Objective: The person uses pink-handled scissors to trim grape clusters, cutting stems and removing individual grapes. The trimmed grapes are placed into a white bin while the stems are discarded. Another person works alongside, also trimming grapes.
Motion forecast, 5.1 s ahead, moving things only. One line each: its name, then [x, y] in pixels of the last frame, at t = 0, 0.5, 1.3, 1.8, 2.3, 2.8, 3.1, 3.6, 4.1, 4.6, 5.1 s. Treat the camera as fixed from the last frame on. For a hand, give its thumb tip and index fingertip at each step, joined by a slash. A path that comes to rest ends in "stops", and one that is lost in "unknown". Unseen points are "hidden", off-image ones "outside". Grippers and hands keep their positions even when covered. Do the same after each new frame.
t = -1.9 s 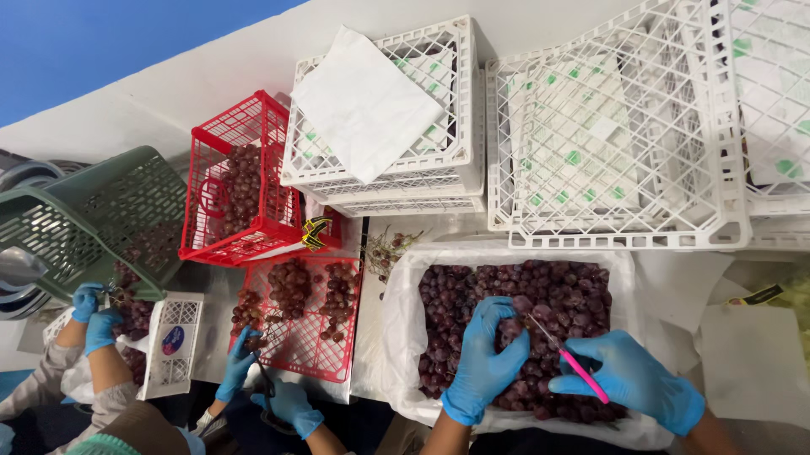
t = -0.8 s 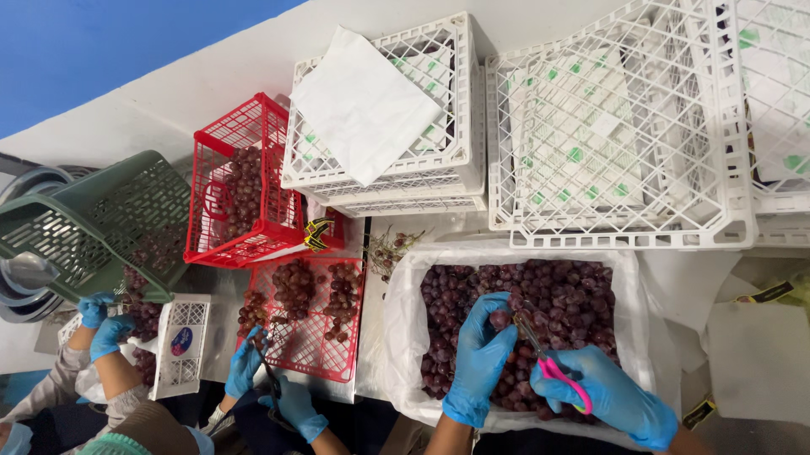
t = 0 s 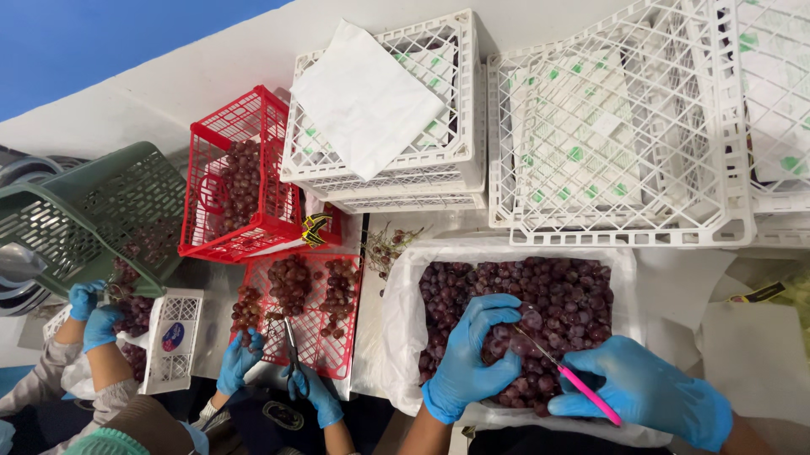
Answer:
pink-handled scissors: [563, 369] [561, 356] [574, 349] [562, 369] [540, 354] [544, 348] [544, 348] [539, 351] [544, 332] [558, 329] [567, 339]
small red grape cluster: [516, 335] [518, 329] [535, 340] [524, 305] [523, 308] [530, 307] [527, 307] [515, 296] [522, 288] [537, 293] [542, 310]
left hand: [513, 351]/[513, 321] [520, 344]/[508, 307] [513, 326]/[521, 317] [500, 310]/[507, 288] [497, 317]/[502, 295] [503, 313]/[511, 293] [501, 309]/[507, 290] [493, 297]/[493, 280] [514, 302]/[508, 291] [528, 307]/[524, 308] [521, 303]/[529, 309]
right hand: [560, 409]/[576, 391] [547, 389]/[557, 378] [563, 376]/[570, 368] [560, 406]/[554, 402] [527, 383]/[535, 376] [533, 378]/[536, 371] [531, 374]/[547, 379] [531, 370]/[537, 384] [532, 355]/[533, 356] [541, 355]/[552, 352] [552, 366]/[567, 365]

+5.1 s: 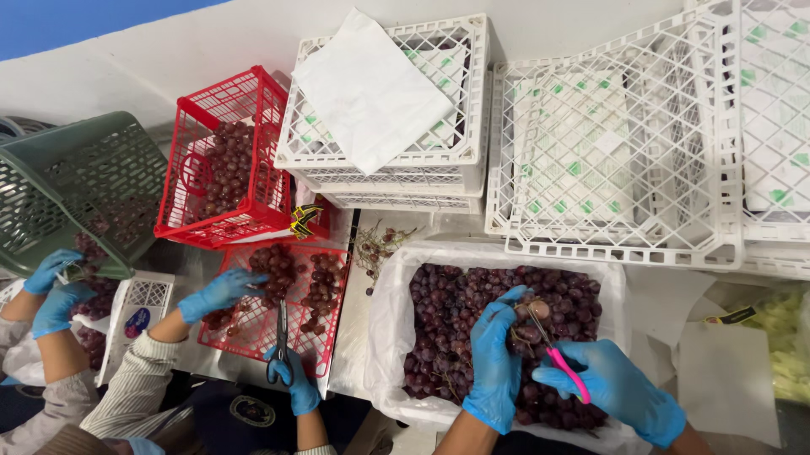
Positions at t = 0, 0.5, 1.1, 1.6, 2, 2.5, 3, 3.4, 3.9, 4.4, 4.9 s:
pink-handled scissors: [552, 350] [548, 343] [550, 344] [550, 358] [537, 354] [535, 358] [540, 362] [556, 354] [554, 342] [556, 344] [565, 343]
small red grape cluster: [530, 320] [531, 320] [532, 321] [521, 321] [519, 314] [522, 314] [523, 319] [517, 326] [525, 333] [519, 337] [518, 327]
left hand: [509, 311]/[518, 318] [512, 316]/[522, 315] [513, 315]/[521, 311] [503, 320]/[510, 317] [507, 324]/[510, 326] [511, 327]/[517, 332] [506, 326]/[510, 327] [493, 318]/[497, 322] [509, 328]/[511, 333] [500, 331]/[503, 339] [493, 318]/[499, 319]
right hand: [536, 376]/[550, 375] [533, 370]/[558, 369] [530, 363]/[553, 347] [552, 376]/[539, 394] [545, 361]/[525, 387] [521, 379]/[533, 391] [526, 389]/[541, 397] [549, 365]/[549, 383] [537, 359]/[549, 375] [545, 372]/[570, 348] [549, 370]/[576, 362]

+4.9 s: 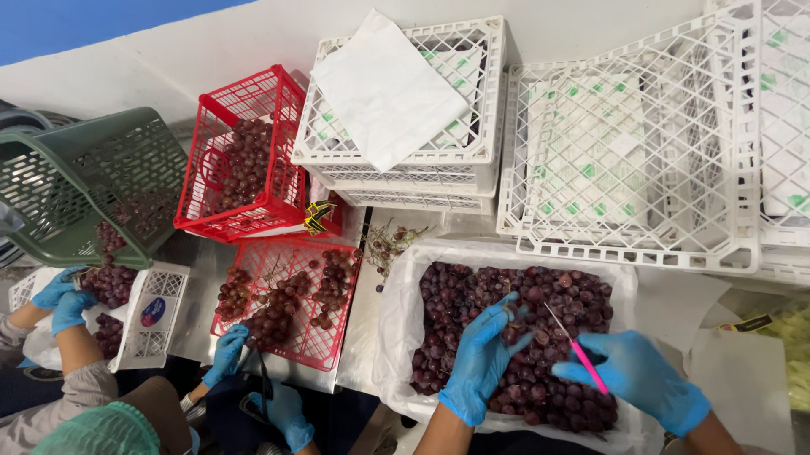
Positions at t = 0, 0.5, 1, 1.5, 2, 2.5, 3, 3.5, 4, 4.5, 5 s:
pink-handled scissors: [575, 345] [549, 359] [545, 345] [580, 356] [570, 356] [563, 357] [561, 358] [571, 358] [564, 356] stops
small red grape cluster: [526, 327] [526, 322] [526, 322] [540, 317] [528, 319] [538, 319] [528, 301] [533, 308] [543, 328] [541, 320] [521, 309]
left hand: [502, 318]/[508, 320] [506, 314]/[526, 297] [524, 345]/[527, 301] [525, 309]/[531, 316] [513, 301]/[523, 293] [529, 305]/[536, 310] [509, 291]/[519, 280] [514, 298]/[523, 299] [530, 321]/[539, 327] [529, 314]/[536, 320] [503, 299]/[514, 297]
right hand: [557, 372]/[585, 365] [542, 387]/[554, 394] [533, 367]/[544, 375] [574, 378]/[581, 386] [563, 377]/[575, 391] [554, 380]/[569, 390] [557, 378]/[551, 386] [574, 375]/[569, 394] [563, 375]/[563, 390] [556, 374]/[571, 384] [577, 367]/[556, 392]

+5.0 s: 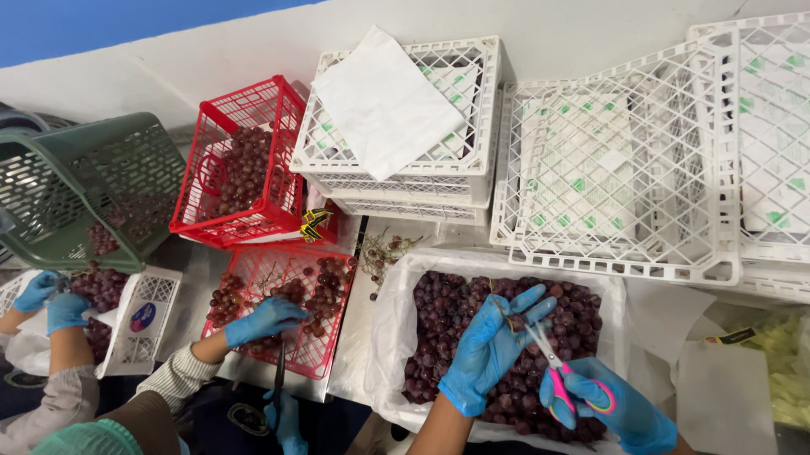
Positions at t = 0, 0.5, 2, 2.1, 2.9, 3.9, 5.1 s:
pink-handled scissors: [556, 364] [546, 364] [562, 360] [555, 361] [569, 358] [568, 394] [539, 370]
left hand: [495, 308]/[506, 306] [515, 324]/[529, 325] [476, 376]/[465, 386] [470, 380]/[467, 386] [464, 370]/[459, 373] [507, 346]/[508, 355] [512, 347]/[507, 339]
right hand: [567, 376]/[546, 402] [556, 365]/[534, 397] [540, 376]/[564, 378] [534, 377]/[558, 377] [549, 376]/[573, 375] [553, 405]/[559, 421] [518, 382]/[536, 394]

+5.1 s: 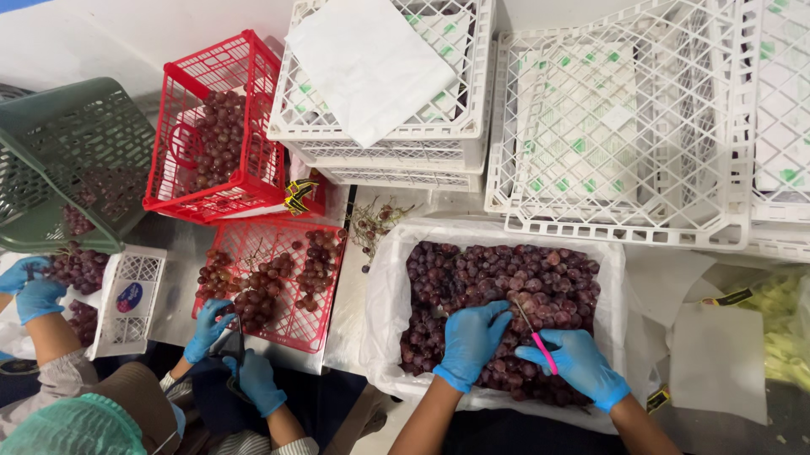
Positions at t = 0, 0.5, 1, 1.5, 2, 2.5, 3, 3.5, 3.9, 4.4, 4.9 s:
pink-handled scissors: [535, 336] [557, 330] [542, 357] [555, 353] [530, 337] [519, 336] [511, 335] [518, 340] [496, 343] stops
large red grape cluster: [529, 312] [527, 313] [523, 302] [519, 318] [513, 313] [515, 310] [509, 312] stops
left hand: [509, 315]/[504, 307] [505, 306]/[503, 304] [506, 310]/[505, 307] [499, 328]/[497, 327] [488, 326]/[480, 324] [486, 313]/[488, 291] [481, 310]/[500, 289] [488, 312]/[496, 294] [486, 311]/[488, 297] [485, 313]/[484, 301] [483, 315]/[481, 301]
right hand: [514, 349]/[532, 359] [536, 343]/[542, 350] [537, 381]/[533, 378] [536, 365]/[550, 383] [508, 354]/[532, 368] [503, 356]/[536, 351] [488, 345]/[521, 342] [492, 338]/[500, 362] [487, 324]/[479, 362] [479, 325]/[479, 360] [482, 320]/[475, 356]

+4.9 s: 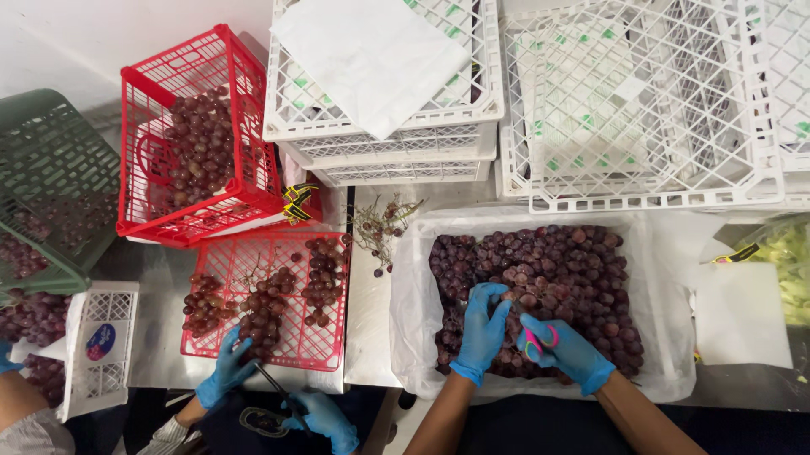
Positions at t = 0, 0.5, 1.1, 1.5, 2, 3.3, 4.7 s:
pink-handled scissors: [530, 327] [548, 335] [538, 327] [539, 323] [547, 317] [556, 334] [556, 325]
large red grape cluster: [530, 294] [530, 296] [527, 294] [526, 295] [532, 300] [539, 294] [547, 284]
left hand: [508, 303]/[505, 289] [504, 311]/[498, 298] [508, 311]/[505, 309] [509, 311]/[507, 309] [511, 296]/[513, 295] [519, 279]/[527, 279] [537, 300]/[537, 304]
right hand: [516, 307]/[514, 345] [523, 339]/[539, 364] [518, 330]/[531, 354] [516, 327]/[532, 350] [526, 329]/[541, 344] [547, 343]/[535, 361] [550, 339]/[542, 353]

